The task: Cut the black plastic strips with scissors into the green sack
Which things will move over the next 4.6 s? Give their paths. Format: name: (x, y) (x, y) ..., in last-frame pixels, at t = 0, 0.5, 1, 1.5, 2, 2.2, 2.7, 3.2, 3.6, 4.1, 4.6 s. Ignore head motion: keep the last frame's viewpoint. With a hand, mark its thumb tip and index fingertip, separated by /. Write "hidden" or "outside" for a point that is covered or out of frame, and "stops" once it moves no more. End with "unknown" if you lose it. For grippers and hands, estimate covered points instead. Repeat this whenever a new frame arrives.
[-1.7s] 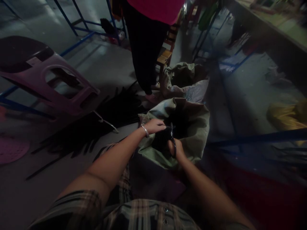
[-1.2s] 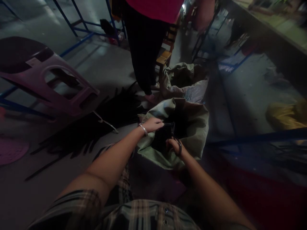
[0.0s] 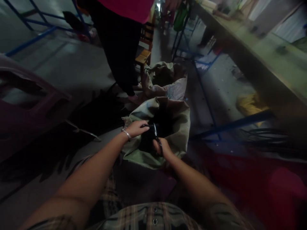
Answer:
black-handled scissors: (157, 139) (157, 140) (162, 134) (164, 131) (164, 131) (167, 133) (164, 133) (164, 132) (166, 135) (164, 134) (164, 138)
black plastic strip: (148, 126) (148, 127) (148, 125) (152, 127) (148, 123) (150, 124) (147, 123) (147, 119) (147, 120) (150, 120) (151, 125)
left hand: (149, 128)/(149, 128) (148, 128)/(146, 130) (147, 128)/(149, 126) (153, 130)/(155, 127) (149, 126)/(149, 122) (149, 128)/(151, 125) (147, 126)/(148, 123) (145, 122)/(148, 117) (148, 123)/(150, 119) (150, 124)/(152, 121) (150, 127)/(152, 125)
right hand: (154, 142)/(155, 146) (154, 141)/(153, 148) (158, 138)/(163, 141) (164, 136)/(166, 137) (164, 138)/(168, 139) (165, 140)/(170, 141) (164, 139)/(169, 139) (164, 137)/(167, 137) (162, 137)/(165, 137) (161, 138)/(163, 140) (159, 141)/(162, 144)

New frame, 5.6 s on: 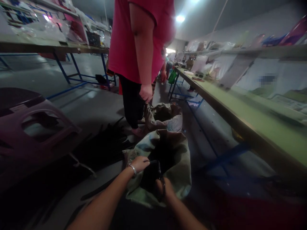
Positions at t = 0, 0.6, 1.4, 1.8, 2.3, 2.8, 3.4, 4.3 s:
left hand: (149, 162)/(150, 166) (151, 160)/(152, 160) (152, 162)/(152, 164) stops

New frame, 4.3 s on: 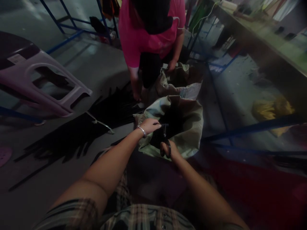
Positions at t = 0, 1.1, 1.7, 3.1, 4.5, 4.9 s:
left hand: (161, 126)/(160, 126) (158, 122)/(156, 126) (160, 124)/(155, 130) (161, 126)/(159, 128) (159, 126)/(156, 126) (158, 127)/(156, 126)

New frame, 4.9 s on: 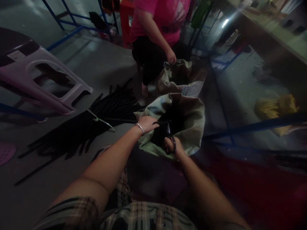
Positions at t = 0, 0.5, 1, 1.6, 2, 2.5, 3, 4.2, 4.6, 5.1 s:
left hand: (159, 125)/(157, 124) (160, 123)/(158, 124) (162, 125)/(163, 124) (162, 123)/(161, 125) (163, 121)/(159, 127) (163, 124)/(161, 125) (164, 121)/(159, 126) (165, 123)/(162, 126) (164, 124)/(162, 127) (162, 121)/(158, 125)

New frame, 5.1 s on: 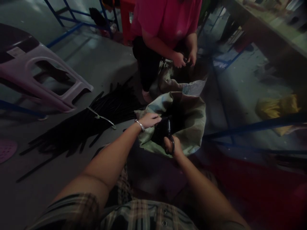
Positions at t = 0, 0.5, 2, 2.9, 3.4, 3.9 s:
left hand: (162, 119)/(159, 124) (164, 121)/(160, 125) (165, 122)/(164, 124) (163, 120)/(160, 125) (165, 125)/(160, 128) (162, 123)/(160, 125)

